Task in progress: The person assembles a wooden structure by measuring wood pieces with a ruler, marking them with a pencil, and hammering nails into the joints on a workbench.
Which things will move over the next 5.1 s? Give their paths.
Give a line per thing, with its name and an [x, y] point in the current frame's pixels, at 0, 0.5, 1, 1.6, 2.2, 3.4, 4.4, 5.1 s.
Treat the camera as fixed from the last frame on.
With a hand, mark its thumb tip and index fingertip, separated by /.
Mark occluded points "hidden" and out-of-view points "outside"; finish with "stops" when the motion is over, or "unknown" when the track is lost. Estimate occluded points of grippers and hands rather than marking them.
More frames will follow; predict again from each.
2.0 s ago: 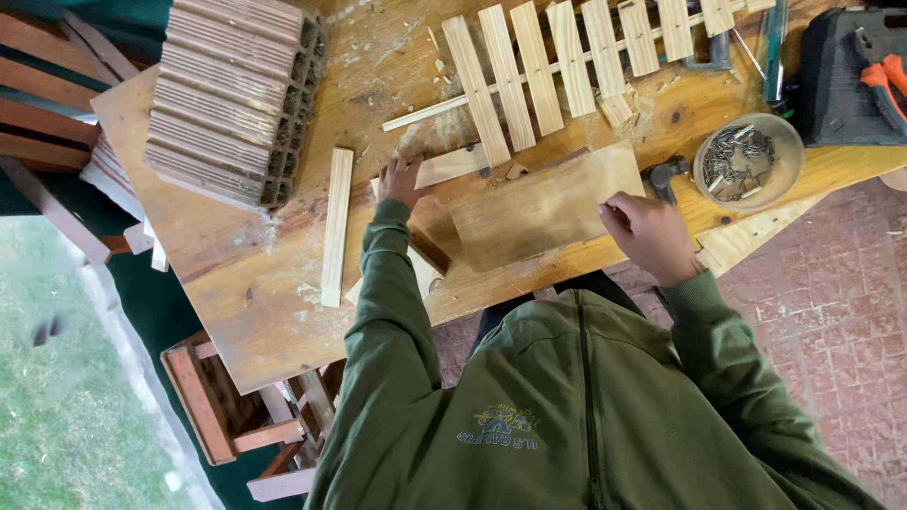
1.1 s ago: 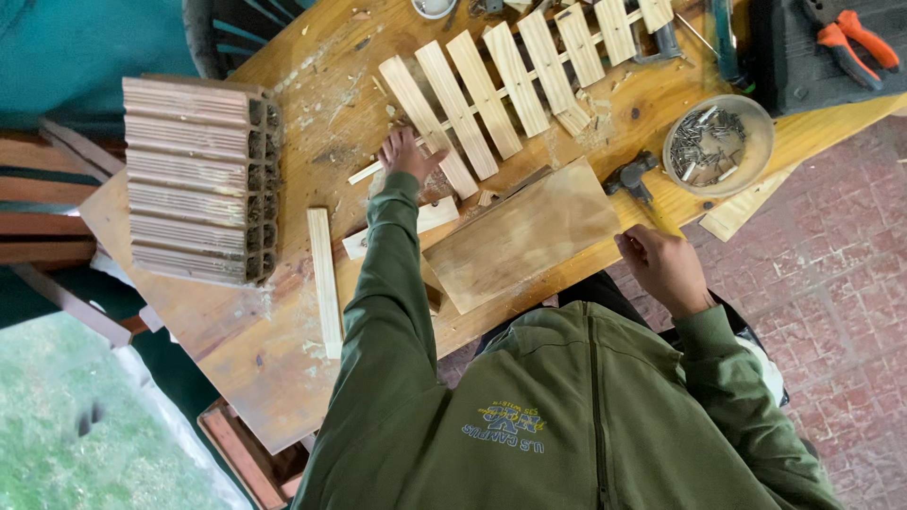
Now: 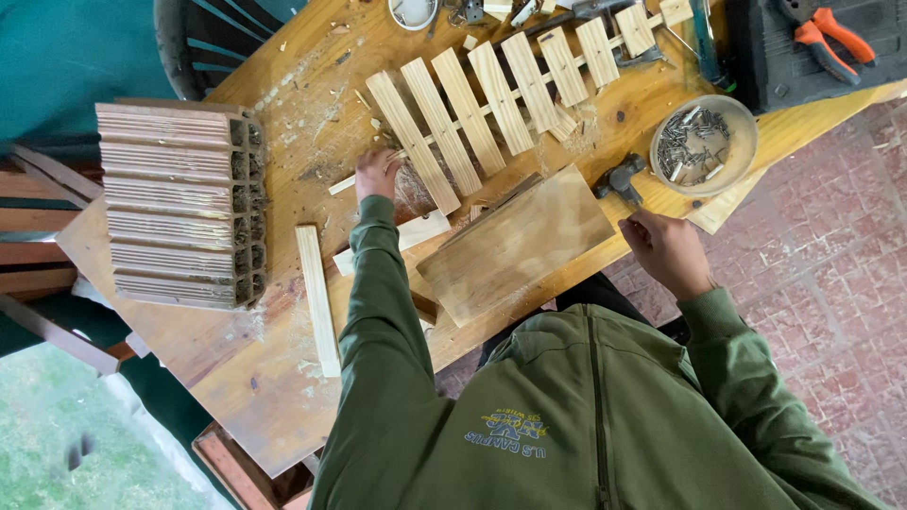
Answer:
tree-shaped wooden slat assembly: [499, 101] [498, 88] [519, 94] stops
long pine slat: [317, 300] [317, 300] [317, 300] [320, 291] [439, 266] [495, 278] [452, 336] [529, 254]
left hand: [403, 162]/[394, 153] [393, 139]/[387, 129] [354, 230]/[349, 199] [338, 306]/[313, 297] [423, 299]/[417, 274] [516, 273]/[494, 253] [504, 316]/[457, 280] [518, 269]/[508, 238]
right hand: [627, 230]/[630, 228] [633, 250]/[638, 248] [636, 246]/[640, 245] [571, 279]/[578, 280] [554, 257]/[550, 216] [590, 273]/[588, 261] [647, 207]/[640, 216] [712, 86]/[724, 68]

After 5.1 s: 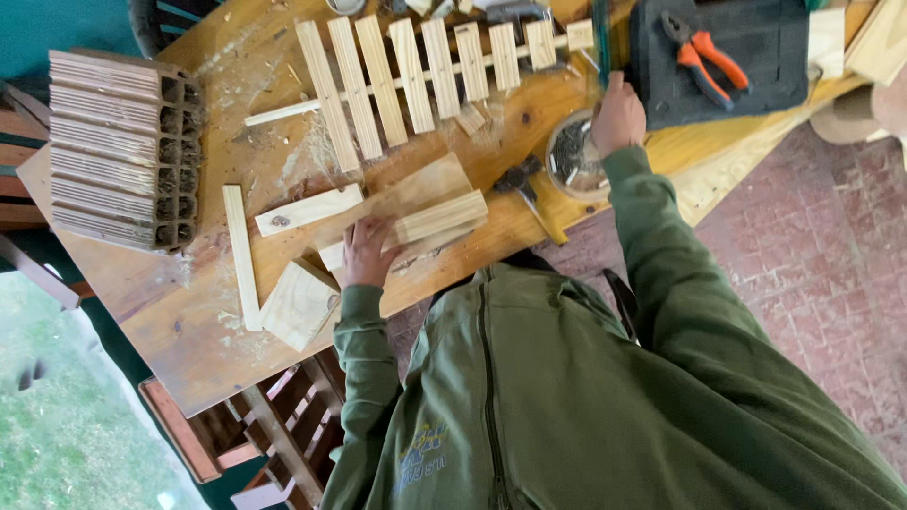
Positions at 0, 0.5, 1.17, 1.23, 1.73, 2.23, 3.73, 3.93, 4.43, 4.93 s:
long pine slat: [405, 231] [407, 229] [393, 226] [395, 225] [393, 214] stops
green plastic ruler: [601, 37] [597, 14] [498, 129] [453, 161] [406, 235] [403, 235] [396, 226] [388, 228] [380, 231] [379, 232]
left hand: [403, 245]/[394, 215] [402, 248]/[383, 227] [418, 258]/[391, 233] [416, 258]/[389, 234] [423, 328]/[421, 314] unknown
right hand: [599, 98]/[609, 83] [585, 73]/[613, 60] [565, 171]/[574, 161] [534, 182]/[536, 172] [457, 198]/[468, 189] [463, 201]/[464, 190] [456, 203]/[448, 183] [448, 203]/[450, 175] [449, 206]/[446, 187] [447, 207]/[442, 189]

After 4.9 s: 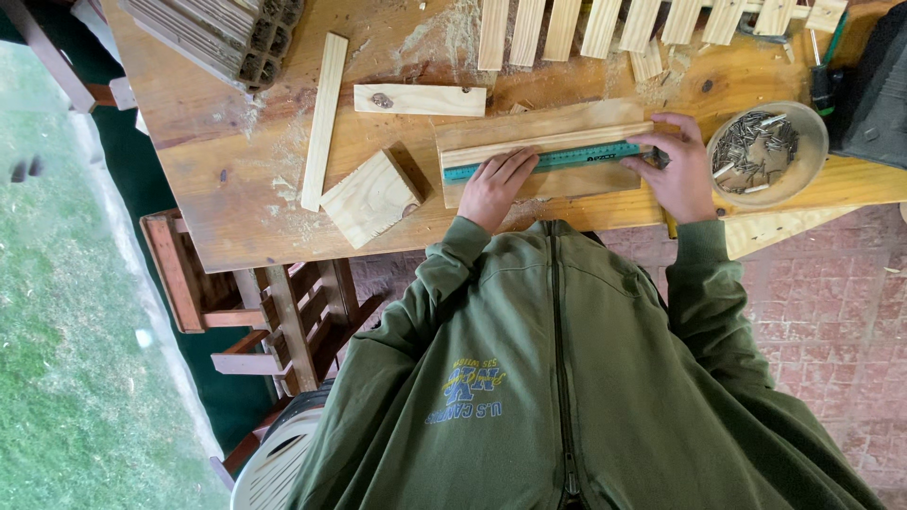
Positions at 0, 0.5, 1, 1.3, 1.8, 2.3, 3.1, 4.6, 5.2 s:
teal pencil: [835, 38] [835, 38] [835, 38] [835, 38] [835, 38] outside [616, 167] [574, 126] [574, 127]
left hand: [523, 171]/[535, 156] [523, 174]/[536, 159] [534, 176]/[542, 160] [538, 174]/[547, 161] [541, 178]/[542, 155] [525, 170]/[528, 159] [519, 172]/[528, 165] stops
right hand: [621, 159]/[630, 137] [622, 160]/[631, 137] [626, 161]/[637, 140] [640, 158]/[648, 140] [832, 63]/[829, 55] [852, 20]/[865, 27] [610, 160]/[609, 141] [557, 135]/[561, 130] [557, 134]/[561, 131]

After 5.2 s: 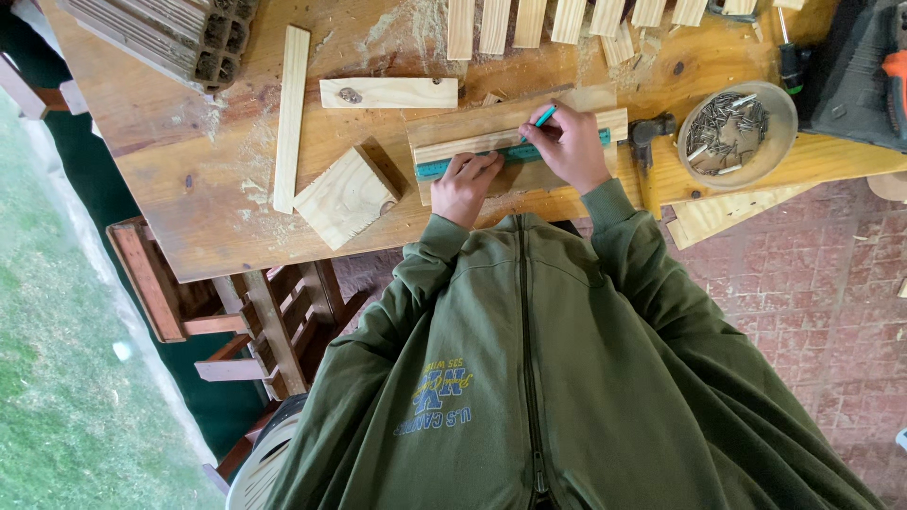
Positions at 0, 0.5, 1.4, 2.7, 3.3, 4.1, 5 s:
long pine slat: [516, 137] [516, 137] [516, 137] [543, 89] [541, 87] [543, 87] [539, 79]
green plastic ruler: [513, 154] [512, 153] [507, 158] [574, 167] [571, 169] [571, 169] [535, 176]
teal pencil: [543, 119] [541, 120] [620, 184] [665, 202] [663, 205] [666, 201] [576, 97]
left hand: [486, 167]/[498, 164] [485, 171]/[497, 166] [502, 166]/[516, 164] [508, 164]/[523, 141] [508, 164]/[521, 143] [508, 163]/[521, 143] [510, 167]/[511, 149]
right hand: [526, 127]/[530, 123] [524, 127]/[530, 124] [589, 171]/[618, 176] [621, 198]/[652, 225] [618, 202]/[644, 225] [618, 196]/[646, 227] [533, 101]/[547, 103]

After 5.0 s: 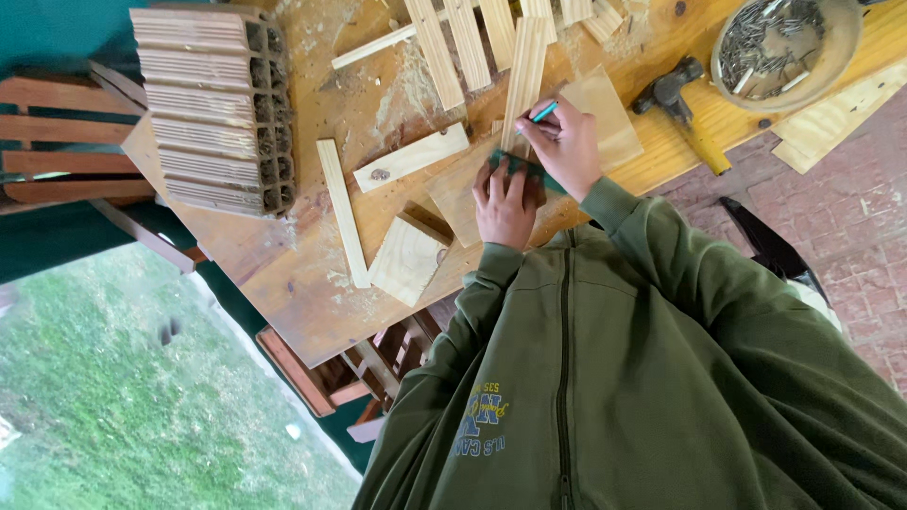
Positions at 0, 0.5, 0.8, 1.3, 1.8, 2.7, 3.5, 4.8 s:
long pine slat: [522, 96] [522, 102] [522, 101] [522, 104] [522, 97] [524, 92] [517, 100] [544, 149]
green plastic ruler: [556, 184] [542, 183] [538, 185] [538, 184] [537, 184] [541, 184] [558, 191] outside
teal pencil: [541, 113] [541, 120] [540, 120] [541, 121] [537, 122] [540, 121] [639, 216] outside
left hand: [528, 185]/[522, 169] [530, 186]/[522, 175] [530, 186]/[521, 176] [529, 187]/[522, 177] [529, 185]/[522, 177] [527, 181]/[520, 176] [528, 176]/[521, 167] [520, 194]/[523, 142]
right hand: [518, 123]/[531, 119] [515, 123]/[528, 124] [513, 124]/[526, 124] [513, 125]/[527, 126] [511, 126]/[525, 127] [511, 125]/[527, 127] [615, 214]/[625, 197] outside

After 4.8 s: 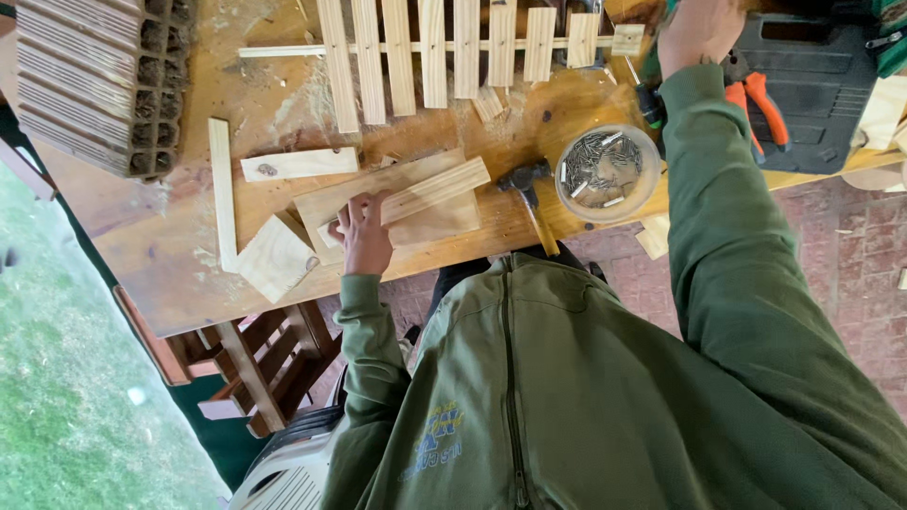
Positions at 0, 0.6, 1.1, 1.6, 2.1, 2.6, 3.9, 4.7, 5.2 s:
tree-shaped wooden slat assembly: [466, 47] [466, 47] [453, 45] [447, 54] [466, 86] [543, 135] [499, 161] stops
long pine slat: [405, 203] [416, 211] [502, 178] [619, 156] [708, 150] [416, 203] [373, 195] [369, 198] [365, 195]
green plastic ruler: [656, 50] [636, 42] [636, 42] [636, 42] [636, 42] [636, 42] hidden hidden hidden
teal pencil: [670, 7] [630, 24] [630, 24] [630, 24] [630, 24] [630, 24] hidden hidden hidden
left hand: [379, 235]/[388, 192] [398, 209]/[410, 192] [294, 62]/[306, 26] [314, 81]/[304, 69] [320, 177]/[333, 165] [413, 207]/[407, 195] [368, 217]/[364, 193] [382, 217]/[369, 193] [377, 216]/[365, 194]
right hand: [685, 5]/outside [470, 206]/[477, 196] [526, 250]/[525, 252] [579, 250]/[581, 243] [656, 242]/[653, 234] [484, 288]/[471, 256] [394, 275]/[396, 287] stops

